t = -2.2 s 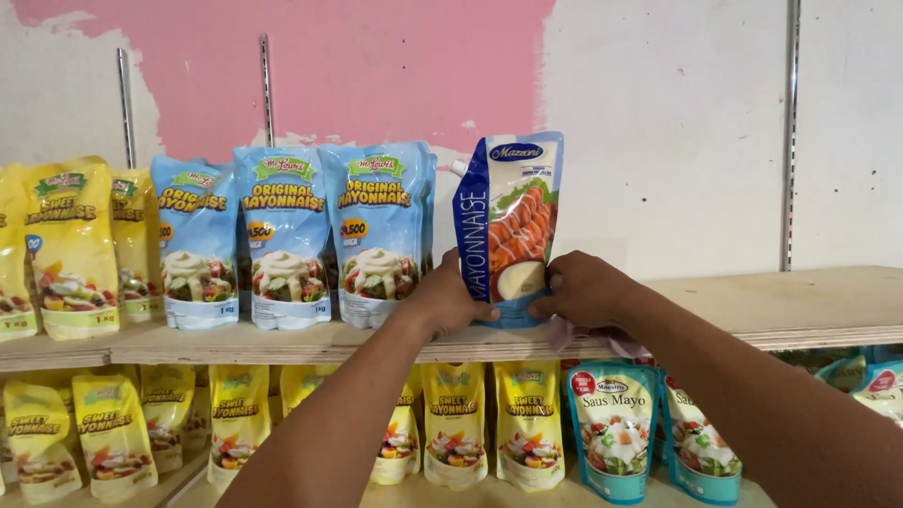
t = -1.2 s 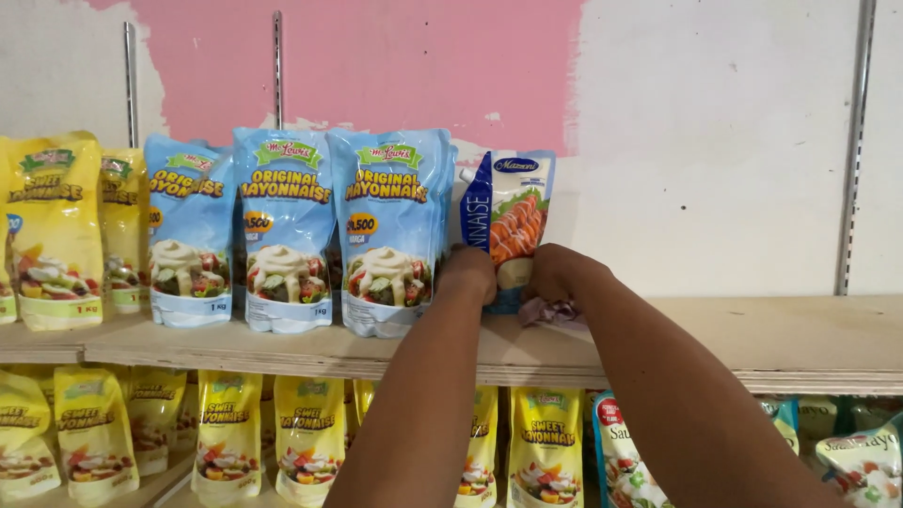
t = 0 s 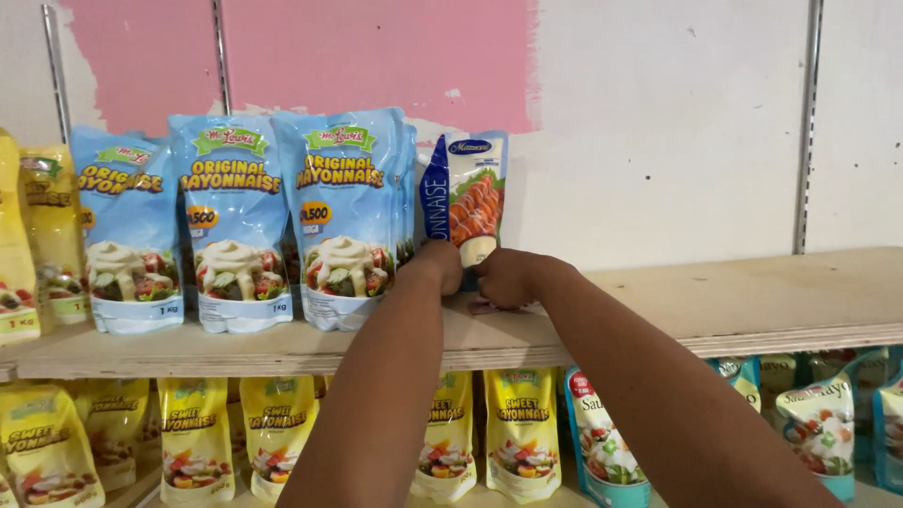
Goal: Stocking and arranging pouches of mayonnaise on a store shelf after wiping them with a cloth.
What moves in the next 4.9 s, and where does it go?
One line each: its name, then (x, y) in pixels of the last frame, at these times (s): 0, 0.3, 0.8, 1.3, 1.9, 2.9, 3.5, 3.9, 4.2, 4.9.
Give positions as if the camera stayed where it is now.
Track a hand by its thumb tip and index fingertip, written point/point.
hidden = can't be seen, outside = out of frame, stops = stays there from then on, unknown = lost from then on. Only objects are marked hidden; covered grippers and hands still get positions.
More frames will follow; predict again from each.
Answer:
small pink cloth: (484, 305) (482, 303) hidden hidden hidden hidden hidden hidden outside outside
left hand: (446, 277)/(448, 272) (446, 280)/(448, 276) (458, 309)/(456, 302) (496, 327)/(484, 332) outside outside outside outside outside outside
right hand: (480, 290)/(468, 282) (481, 291)/(473, 289) (482, 304)/(485, 310) (513, 326)/(509, 321) outside outside outside outside outside outside

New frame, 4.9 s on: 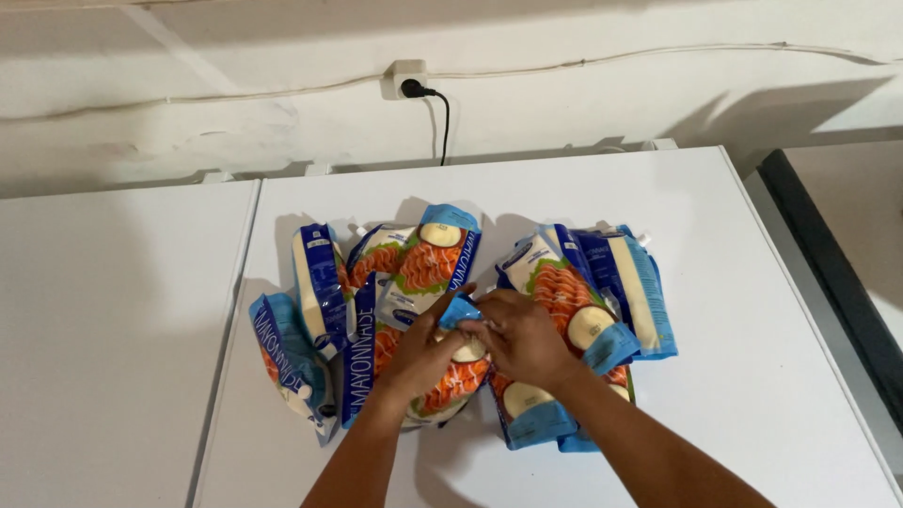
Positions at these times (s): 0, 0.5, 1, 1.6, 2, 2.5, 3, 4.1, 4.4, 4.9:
blue and white Mazzoni mayonnaise pouch: (454, 367) (450, 397) (464, 383) (440, 336) (433, 289) (424, 361) (422, 348) (471, 262) (460, 254) (457, 248)
small pink cloth: (476, 329) (487, 331) hidden hidden hidden hidden (442, 278) hidden hidden hidden
left hand: (467, 327)/(477, 286) (455, 320)/(470, 323) (436, 308)/(459, 318) (388, 283)/(424, 285) (382, 250)/(425, 249) (414, 289)/(443, 287) (430, 284)/(450, 286) (429, 268)/(437, 266) (413, 254)/(431, 253) (410, 245)/(432, 248)
right hand: (468, 330)/(473, 314) (476, 342)/(470, 328) (468, 330)/(486, 324) (494, 359)/(502, 344) (453, 316)/(465, 304) (464, 296)/(442, 271) (428, 327)/(436, 287) (499, 223)/(493, 242) (502, 257)/(488, 289) (501, 256)/(491, 247)

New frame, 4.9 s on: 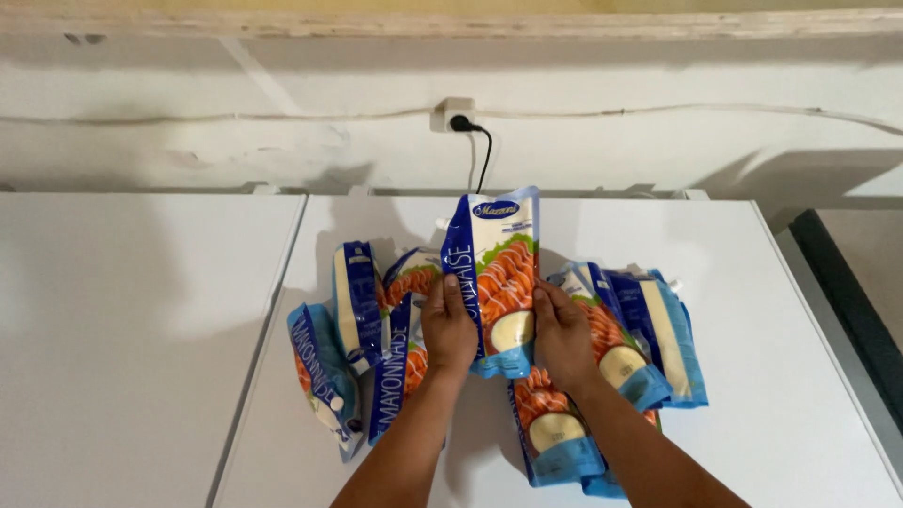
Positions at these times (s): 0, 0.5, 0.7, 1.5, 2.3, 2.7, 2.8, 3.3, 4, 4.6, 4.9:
blue and white Mazzoni mayonnaise pouch: (495, 282) (513, 129) outside hidden hidden hidden hidden hidden hidden hidden hidden
left hand: (451, 278)/(470, 281) (436, 126)/(464, 118) outside unknown
right hand: (538, 294)/(528, 284) (576, 152)/(553, 138) (624, 17)/(590, 4) unknown

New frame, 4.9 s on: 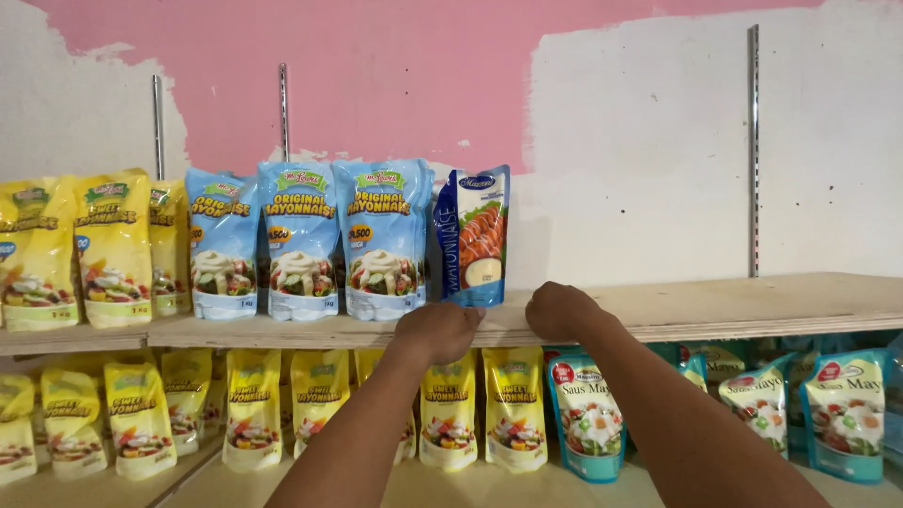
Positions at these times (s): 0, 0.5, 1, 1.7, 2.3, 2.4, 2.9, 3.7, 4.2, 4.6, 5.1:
small pink cloth: hidden (548, 413) outside hidden hidden hidden hidden outside outside outside outside
left hand: (483, 314)/(463, 340) (546, 468)/(547, 453) outside outside outside outside outside outside outside outside outside
right hand: (535, 311)/(544, 318) (551, 418)/(542, 404) outside outside outside outside outside outside outside outside outside

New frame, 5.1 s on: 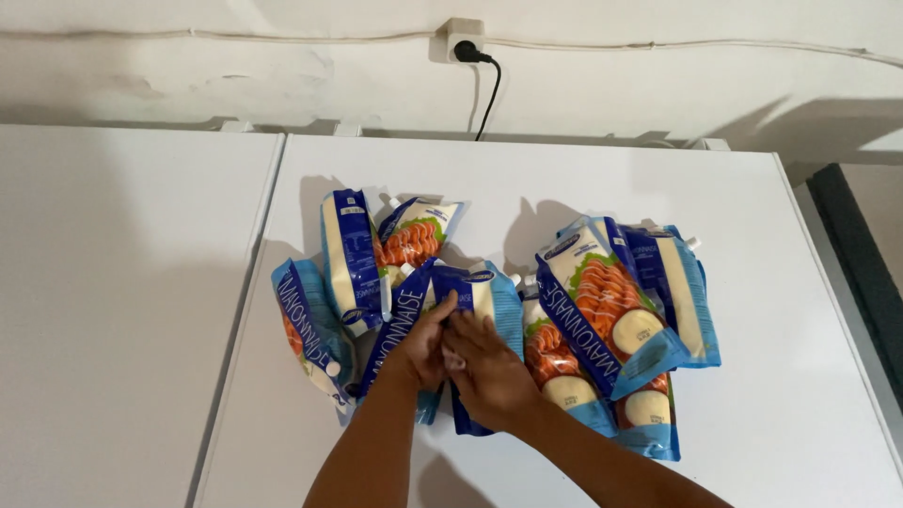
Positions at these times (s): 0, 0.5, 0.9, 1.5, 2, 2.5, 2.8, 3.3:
blue and white Mazzoni mayonnaise pouch: (477, 339) (476, 342) (475, 331) (511, 315) (491, 272) (485, 279) (492, 276) (495, 288)
small pink cloth: (453, 357) (468, 366) (480, 374) (548, 368) (516, 348) hidden hidden hidden
left hand: (449, 293)/(477, 313) (460, 294)/(476, 306) (449, 277)/(482, 301) (506, 277)/(499, 289) (493, 331)/(477, 262) (445, 326)/(443, 300) (457, 340)/(446, 309) (461, 261)/(455, 254)
right hand: (456, 361)/(449, 327) (450, 429)/(437, 394) (494, 405)/(472, 354) (520, 361)/(531, 350) (518, 342)/(528, 332) (516, 331)/(524, 320) (527, 337)/(530, 320) (529, 284)/(532, 295)

